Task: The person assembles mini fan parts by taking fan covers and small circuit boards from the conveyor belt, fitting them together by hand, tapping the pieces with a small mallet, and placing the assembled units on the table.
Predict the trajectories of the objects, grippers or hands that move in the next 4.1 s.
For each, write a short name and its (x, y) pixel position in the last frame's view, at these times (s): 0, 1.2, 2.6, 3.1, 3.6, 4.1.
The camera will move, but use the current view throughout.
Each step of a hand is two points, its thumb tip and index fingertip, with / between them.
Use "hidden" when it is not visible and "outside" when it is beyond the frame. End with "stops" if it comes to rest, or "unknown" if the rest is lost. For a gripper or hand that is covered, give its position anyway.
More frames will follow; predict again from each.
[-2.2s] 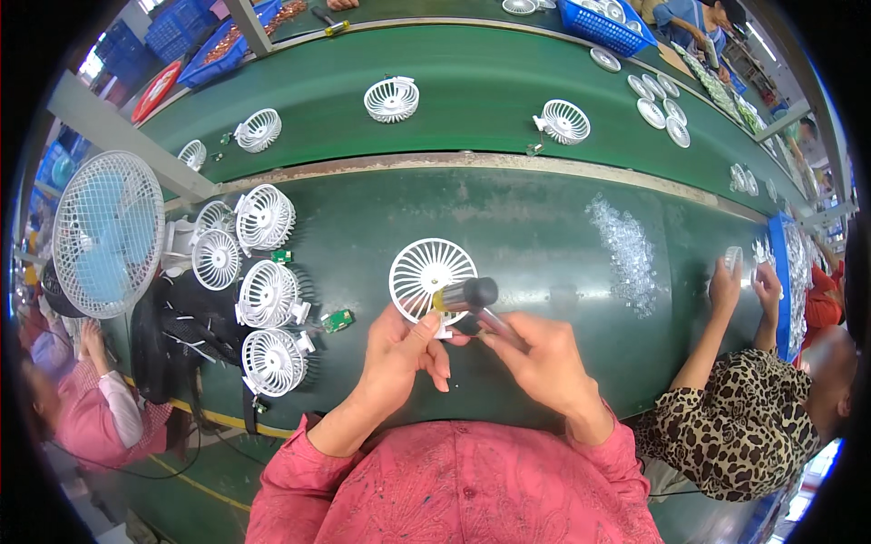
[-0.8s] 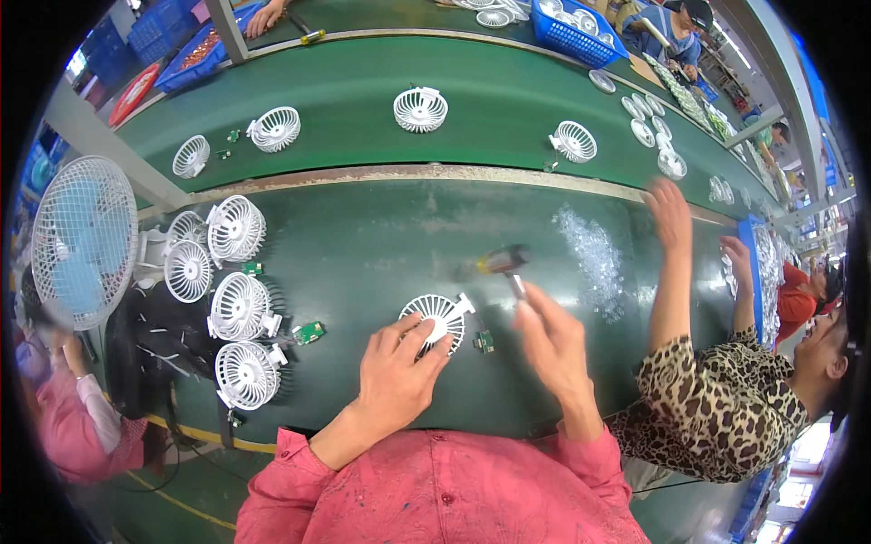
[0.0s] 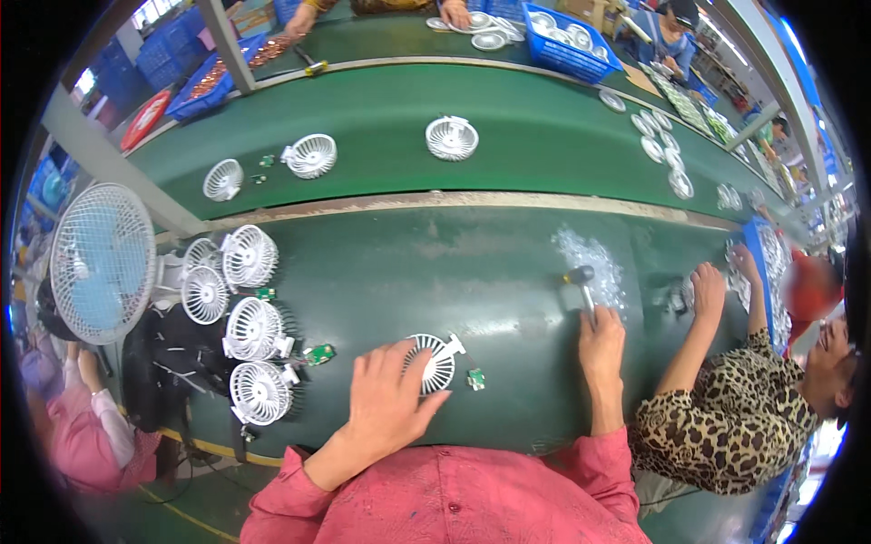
small mallet with yellow and black head: (587, 294) (494, 318) (535, 316) (499, 300) (483, 294) (456, 279)
white fan cover with circuit board: (425, 364) (439, 376) (481, 136) (481, 136) (481, 136) hidden
white fan cover with circuit board: (312, 155) (312, 155) (414, 157) (441, 323) (453, 346) (426, 338)
left hand: (440, 395)/(427, 352) (454, 403)/(438, 340) (416, 185)/(411, 175) (477, 360)/(475, 348) (421, 366)/(425, 357) (434, 358)/(449, 358)
right hand: (587, 315)/(591, 314) (479, 339)/(465, 354) (516, 334)/(507, 334) (482, 326)/(480, 322) (482, 310)/(470, 321) (451, 296)/(454, 316)

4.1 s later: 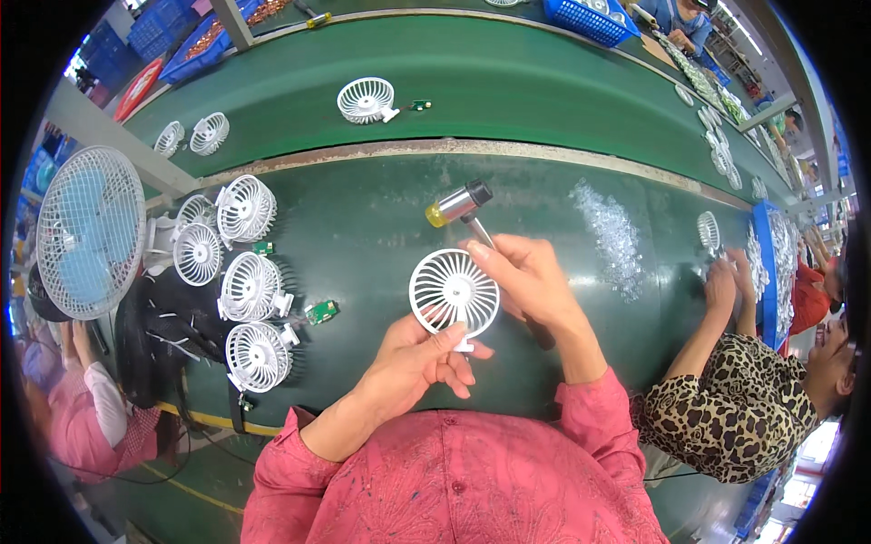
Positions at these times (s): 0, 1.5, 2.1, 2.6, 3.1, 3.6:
small mallet with yellow and black head: (479, 231) (434, 344) (497, 261) (516, 288) (604, 245) (568, 257)
white fan cover with circuit board: (455, 292) (438, 299) (438, 311) (436, 308) (439, 307) (428, 306)
left hand: (453, 319)/(468, 319) (424, 308)/(443, 331) (454, 344)/(463, 319) (445, 342)/(454, 317) (426, 344)/(429, 314) (445, 337)/(427, 281)
right hand: (474, 249)/(475, 273) (454, 345)/(449, 328) (494, 284)/(508, 275) (527, 306)/(524, 293) (596, 260)/(599, 260) (556, 280)/(555, 274)

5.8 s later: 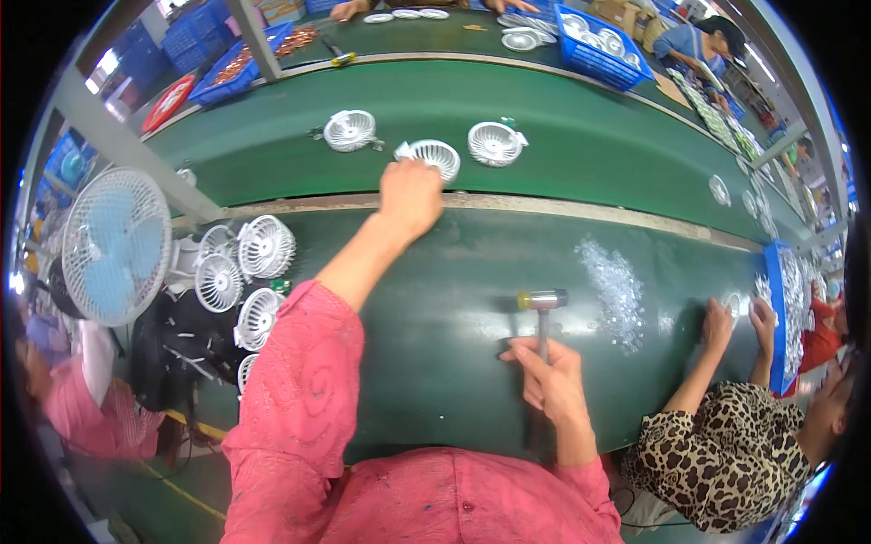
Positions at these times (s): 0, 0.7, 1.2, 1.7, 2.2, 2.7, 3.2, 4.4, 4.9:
small mallet with yellow and black head: (543, 328) (516, 320) (500, 309) (486, 305) (480, 357) (506, 340) (474, 358) (595, 314) (563, 315)
white fan cover with circuit board: (431, 162) (442, 376) (431, 385) (416, 368) (424, 339) (421, 337) (429, 353) (440, 358) (437, 368)
left hand: (435, 190)/(427, 183) (405, 353)/(407, 331) (441, 371)/(464, 373) (438, 364)/(458, 369) (429, 344)/(453, 344) (434, 345)/(448, 348) (437, 359)/(451, 373) (441, 385)/(445, 360) (455, 388)/(442, 333)
right hand: (522, 346)/(514, 348) (501, 343)/(496, 358) (494, 329)/(488, 353) (472, 332)/(471, 335) (472, 395)/(478, 371) (492, 371)/(500, 356) (473, 373)/(477, 366) (588, 329)/(597, 331) (533, 344)/(534, 340)

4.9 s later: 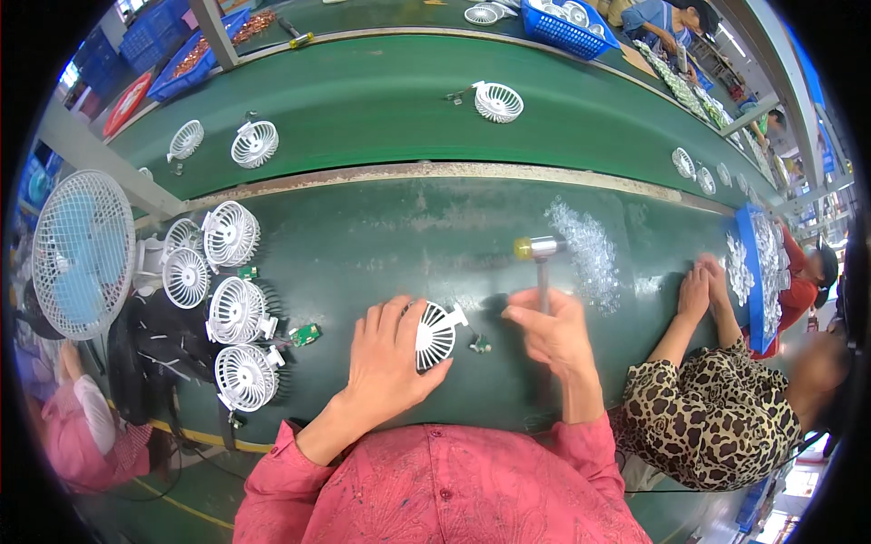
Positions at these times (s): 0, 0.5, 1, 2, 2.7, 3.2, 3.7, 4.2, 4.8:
small mallet with yellow and black head: (543, 276) (495, 293) (505, 291) (510, 285) (498, 271) (466, 261) (459, 243) (461, 322) (453, 318)
white fan cover with circuit board: (425, 335) (440, 368) (428, 356) (551, 99) stops
white fan cover with circuit board: (255, 143) (255, 143) (255, 143) (366, 188) (451, 317) (426, 313) (419, 301) (401, 295) (402, 294)
left hand: (440, 360)/(421, 303) (451, 387)/(438, 323) (450, 377)/(422, 306) (402, 204)/(379, 208) (407, 326)/(414, 318) (429, 331)/(450, 334) (433, 324)/(449, 323) (415, 322)/(412, 307) (413, 321)/(422, 312)
right hand: (515, 308)/(516, 304) (480, 313)/(468, 329) (478, 320)/(468, 315) (488, 304)/(475, 304) (489, 293)/(484, 315) (462, 280)/(470, 309) (450, 262)/(454, 281) (440, 355)/(441, 334) (452, 352)/(455, 330)

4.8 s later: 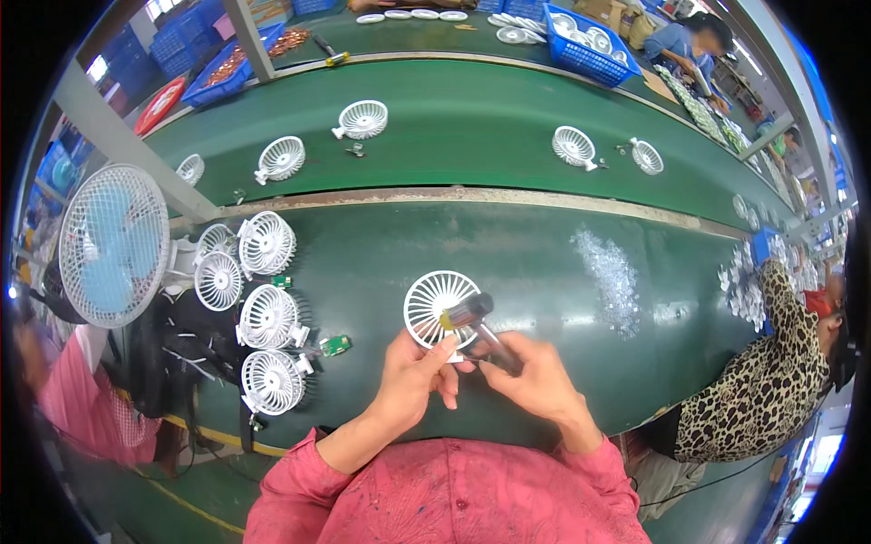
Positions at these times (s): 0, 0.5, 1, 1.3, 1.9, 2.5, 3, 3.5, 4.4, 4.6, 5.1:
small mallet with yellow and black head: (487, 336) (467, 344) (517, 283) (498, 286) (499, 287) (525, 310) (592, 285) (535, 299) (512, 305) (509, 306) (541, 283)
white fan cover with circuit board: (444, 310) (472, 305) (459, 333) (451, 334) (448, 336) (432, 340) (425, 343) (432, 351) (449, 355) (444, 347) (406, 162)
white fan cover with circuit board: (282, 158) (282, 158) (323, 156) (345, 156) (347, 273) (355, 309) (321, 313) (309, 309) stops
left hand: (450, 337)/(457, 330) (456, 314)/(456, 337) (332, 190)/(332, 170) (368, 217)/(372, 194) (396, 300)/(400, 276) (436, 382)/(449, 359) (404, 361)/(367, 305) (442, 375)/(430, 322) (461, 388)/(445, 323) (465, 383)/(433, 314) (418, 202)/(414, 164)
right hand: (486, 369)/(489, 348) (483, 347)/(482, 330) (493, 308)/(495, 315) (484, 309)/(495, 318) (500, 307)/(509, 300) (534, 330)/(534, 327) (589, 303)/(594, 305) (514, 325)/(509, 324) (494, 328)/(474, 333) (487, 335)/(477, 326) (514, 305)/(508, 303)

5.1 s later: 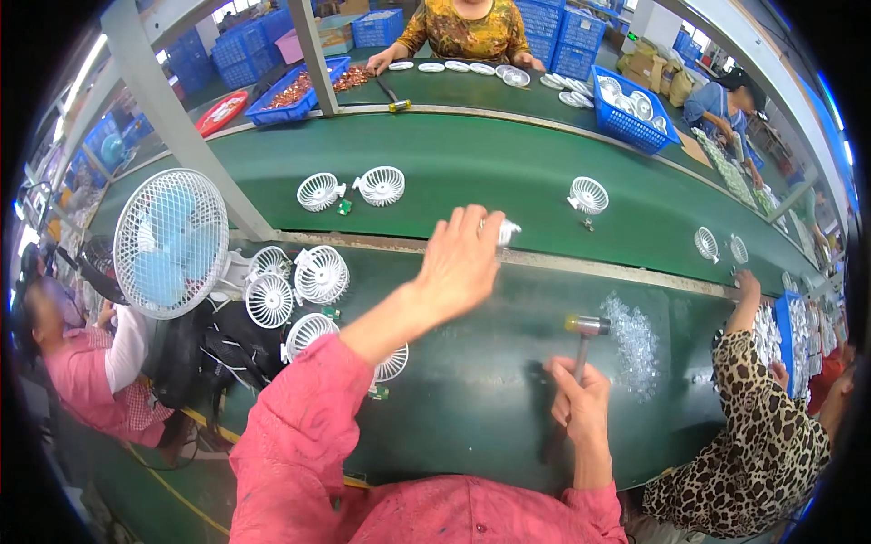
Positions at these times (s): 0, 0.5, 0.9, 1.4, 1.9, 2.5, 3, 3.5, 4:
small mallet with yellow and black head: (582, 351) (540, 374) (538, 369) (536, 375) (533, 375) (547, 345) (520, 337) (531, 346) (531, 346)
white fan cover with circuit board: (487, 231) (505, 188) stops
white fan cover with circuit board: (318, 192) (332, 189) (336, 164) (343, 179) (397, 217) (510, 391) (471, 381) (466, 380) (463, 375)
left hand: (486, 263)/(489, 228) (359, 202)/(350, 184) (338, 197)/(339, 185) (351, 215)/(349, 209) (386, 245)/(390, 240) (455, 412)/(460, 377) (449, 399)/(454, 413) (458, 427)/(471, 403) (461, 409)/(462, 388)
right hand: (557, 369)/(551, 365) (525, 390)/(517, 393) (522, 386)/(515, 389) (522, 392)/(515, 395) (522, 394)/(515, 397) (528, 368)/(515, 363) (526, 356)/(531, 340) (481, 423)/(490, 419) (481, 423)/(488, 412)

